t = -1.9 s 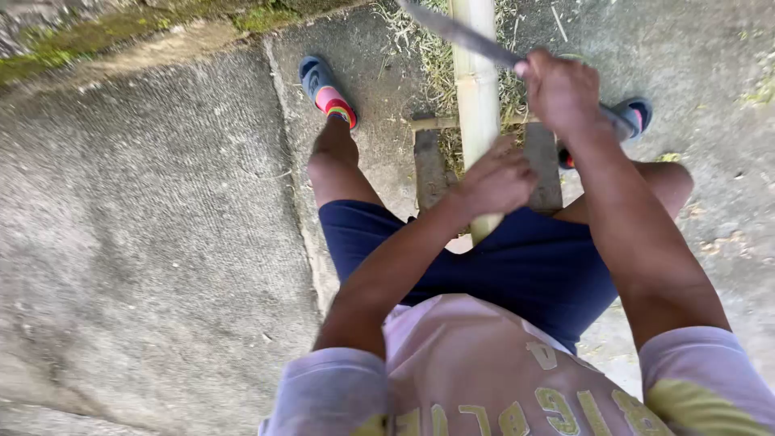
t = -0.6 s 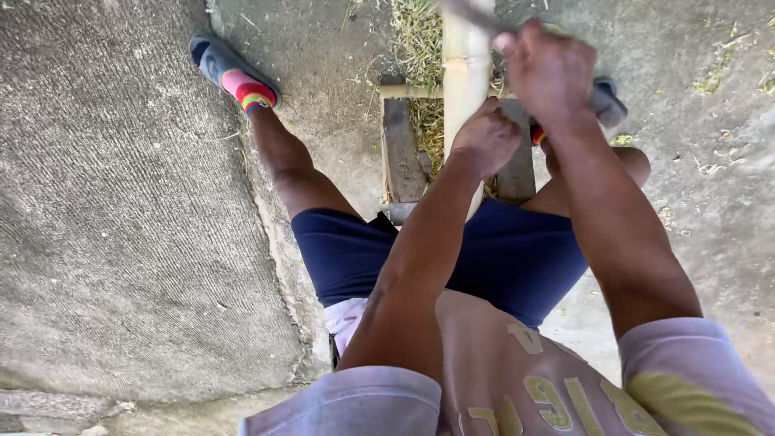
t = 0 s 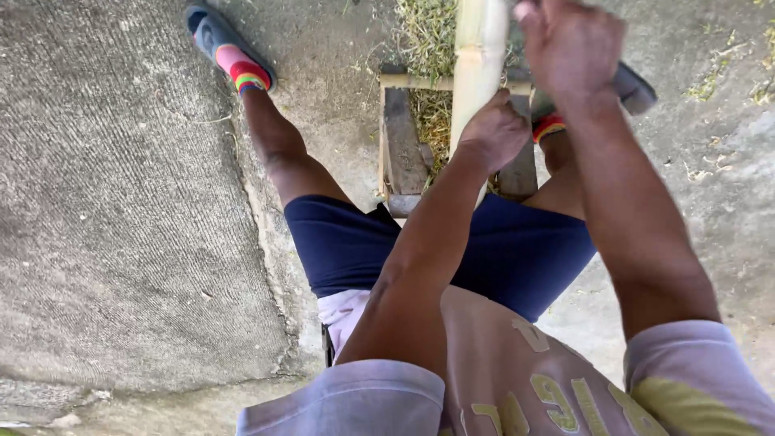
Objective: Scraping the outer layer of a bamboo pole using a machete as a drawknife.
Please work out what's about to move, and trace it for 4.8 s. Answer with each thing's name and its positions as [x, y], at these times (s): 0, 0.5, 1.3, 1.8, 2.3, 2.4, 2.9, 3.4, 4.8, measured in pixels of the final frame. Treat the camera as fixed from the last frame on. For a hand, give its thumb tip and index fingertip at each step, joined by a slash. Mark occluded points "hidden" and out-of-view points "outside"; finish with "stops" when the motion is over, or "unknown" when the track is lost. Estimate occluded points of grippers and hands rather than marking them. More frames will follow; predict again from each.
machete with black handle: [533, 12] [544, 35] [552, 11] [540, 38] [530, 40] [659, 24] [467, 40] [518, 48] [552, 43]
pale bamboo pole: [477, 82] [484, 85] [487, 83] [486, 83] [491, 100] [495, 95] [487, 100] [477, 104] [483, 96]
left hand: [515, 137]/[511, 132] [515, 145]/[505, 151] [522, 141]/[514, 143] [522, 140]/[511, 148] [525, 143]/[514, 149] [523, 144]/[511, 150] [520, 140]/[509, 149] [528, 139]/[518, 140] [529, 133]/[526, 133]
right hand: [520, 27]/[535, 31] [534, 41]/[555, 48] [527, 24]/[543, 41] [500, 31]/[533, 37] [503, 32]/[518, 32] [494, 45]/[509, 43] [496, 57]/[499, 55] [485, 58]/[491, 66] [509, 73]/[512, 53]

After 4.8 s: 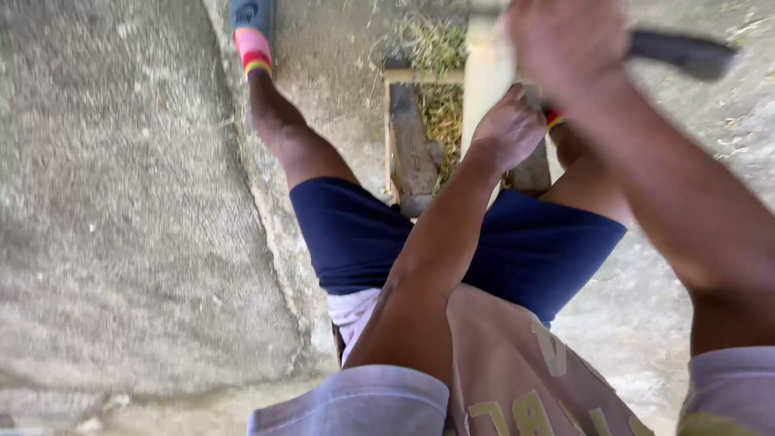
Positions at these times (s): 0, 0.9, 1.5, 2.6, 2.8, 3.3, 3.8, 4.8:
machete with black handle: [557, 27] [559, 27] [561, 28] [523, 89] [535, 88] [522, 90] [521, 102] [527, 97]
pale bamboo pole: [486, 87] [499, 87] [498, 90] [500, 111] stops
left hand: [535, 122]/[532, 123] [543, 141]/[531, 138] [542, 146]/[529, 141] [457, 93]/[455, 51] [426, 76]/[409, 66] [420, 71]/[409, 61] [418, 61]/[402, 56] [415, 50]/[403, 47]

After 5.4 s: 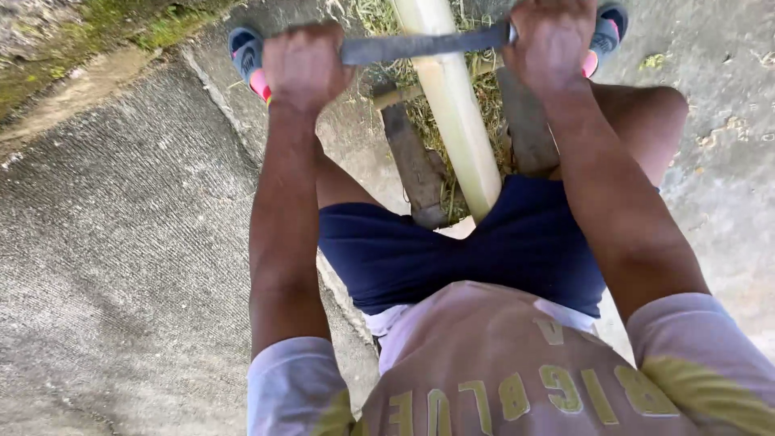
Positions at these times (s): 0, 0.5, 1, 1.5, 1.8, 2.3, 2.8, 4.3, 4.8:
machete with black handle: [466, 41] [463, 75] [462, 65] [458, 75] [458, 67] [467, 55] [477, 73] [478, 31] [485, 11]
pale bamboo pole: [453, 107] [453, 107] [453, 107] [453, 107] [453, 107] [453, 107] [453, 107] [453, 107] [447, 78]
left hand: [345, 57]/[337, 58] [346, 69]/[339, 59] [349, 60]/[342, 42] [349, 48]/[345, 35] [350, 36]/[348, 26] [341, 44]/[332, 49] [365, 86]/[353, 89] [354, 52]/[352, 66] [451, 106]/[444, 82]
right hand: [517, 39]/[523, 42] [505, 68]/[509, 70] [500, 64]/[503, 71] [481, 86]/[493, 89] [482, 83]/[489, 92] [507, 55]/[513, 55] [539, 65]/[538, 56] [528, 16]/[543, 13] [495, 39]/[519, 31]

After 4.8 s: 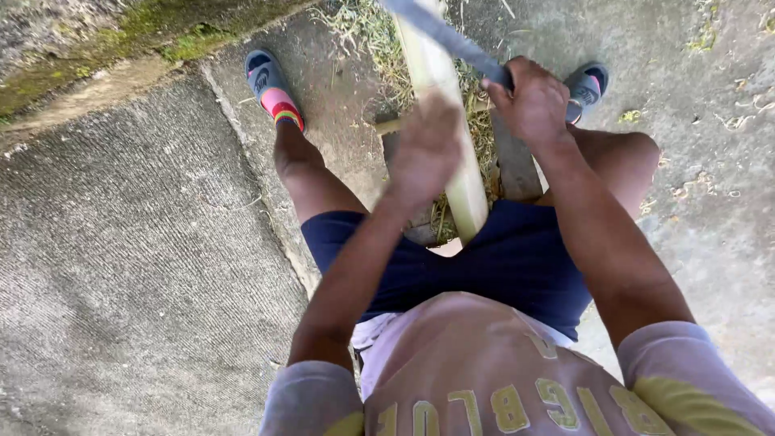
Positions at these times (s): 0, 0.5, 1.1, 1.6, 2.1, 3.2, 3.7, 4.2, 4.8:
machete with black handle: [482, 63] [473, 63] [466, 66] [469, 75] [478, 47] [481, 99] [488, 63] [485, 101] [482, 110]
pale bamboo pole: [446, 115] [452, 115] [463, 119] [460, 117] [459, 111] [461, 125] [460, 124] [460, 126] [463, 130]
left hand: [447, 140]/[442, 118] [519, 164]/[503, 158] [531, 164]/[511, 160] [525, 157]/[509, 152] [526, 158]/[512, 155] [517, 155]/[508, 143] [517, 162]/[510, 148] [519, 158]/[512, 147] [520, 157]/[512, 141]
right hand: [489, 87]/[510, 83] [495, 78]/[521, 86] [485, 72]/[513, 76] [486, 90]/[511, 92] [492, 62]/[498, 83] [489, 107]/[521, 96] [483, 86]/[516, 83] [484, 114]/[509, 93] [479, 114]/[511, 96]

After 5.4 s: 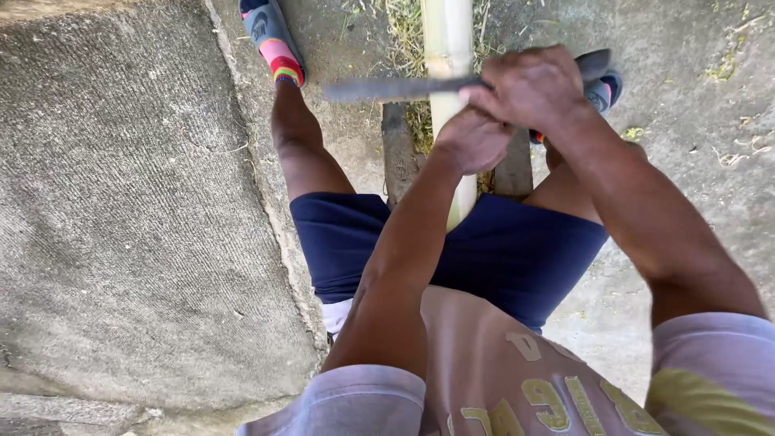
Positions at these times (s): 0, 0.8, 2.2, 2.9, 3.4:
machete with black handle: [470, 85] [471, 78] [478, 94] [481, 76] [479, 65]
pale bamboo pole: [449, 107] [455, 100] [432, 87] stops
left hand: [496, 143]/[486, 135] [499, 147]/[500, 133] [400, 81]/[390, 85] [396, 61]/[389, 72] [399, 50]/[392, 60]
right hand: [470, 88]/[506, 77] [470, 91]/[507, 87] [483, 108]/[520, 99] [483, 91]/[525, 90] [483, 80]/[523, 81]

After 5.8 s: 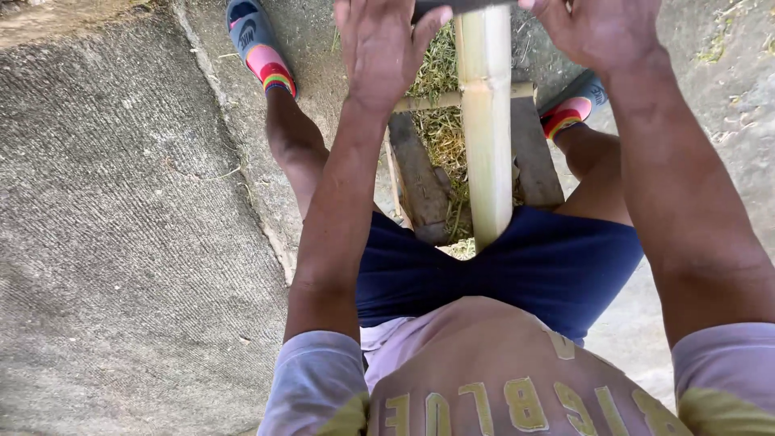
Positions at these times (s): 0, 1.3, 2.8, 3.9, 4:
machete with black handle: hidden [502, 54] [506, 63] [512, 83] [514, 110]

